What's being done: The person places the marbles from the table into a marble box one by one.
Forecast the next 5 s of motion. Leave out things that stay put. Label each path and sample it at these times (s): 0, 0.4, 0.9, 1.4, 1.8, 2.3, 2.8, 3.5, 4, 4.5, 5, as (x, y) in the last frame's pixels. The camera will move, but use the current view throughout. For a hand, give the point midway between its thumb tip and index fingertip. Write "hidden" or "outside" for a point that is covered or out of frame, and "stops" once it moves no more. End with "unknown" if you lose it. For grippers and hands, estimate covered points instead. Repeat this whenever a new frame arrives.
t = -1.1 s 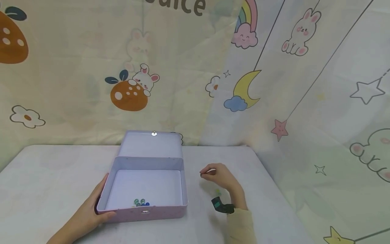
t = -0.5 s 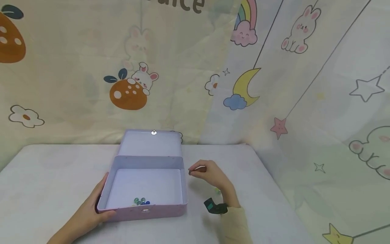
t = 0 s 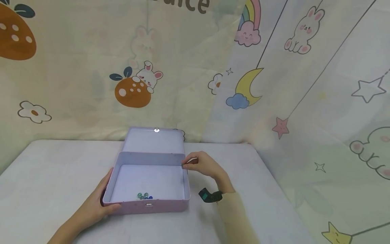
dark green glass marble: (183, 166) (167, 166) (164, 171) (165, 175) (164, 176) (146, 187) (146, 187) hidden hidden hidden hidden
yellow-green glass marble: (220, 188) (220, 188) (220, 188) (220, 188) (220, 188) (220, 188) (220, 188) (217, 184) (211, 181) (206, 180) (203, 177)
right hand: (183, 167) (169, 169) (167, 174) (168, 177) (166, 178) (186, 163) (214, 174) (218, 186) (212, 183) (207, 180) (204, 178)

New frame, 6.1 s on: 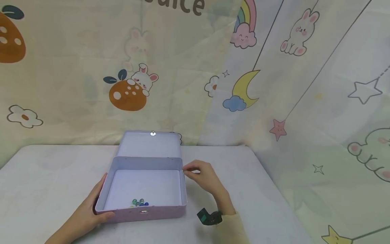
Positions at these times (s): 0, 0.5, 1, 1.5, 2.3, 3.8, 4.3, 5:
yellow-green glass marble: (184, 171) (174, 168) (161, 180) (157, 183) (151, 184) hidden hidden hidden
pale green glass marble: hidden hidden hidden hidden hidden (214, 190) (207, 181) (202, 176)
right hand: (184, 173) (174, 171) (164, 182) (159, 185) (158, 170) (216, 192) (209, 183) (204, 178)

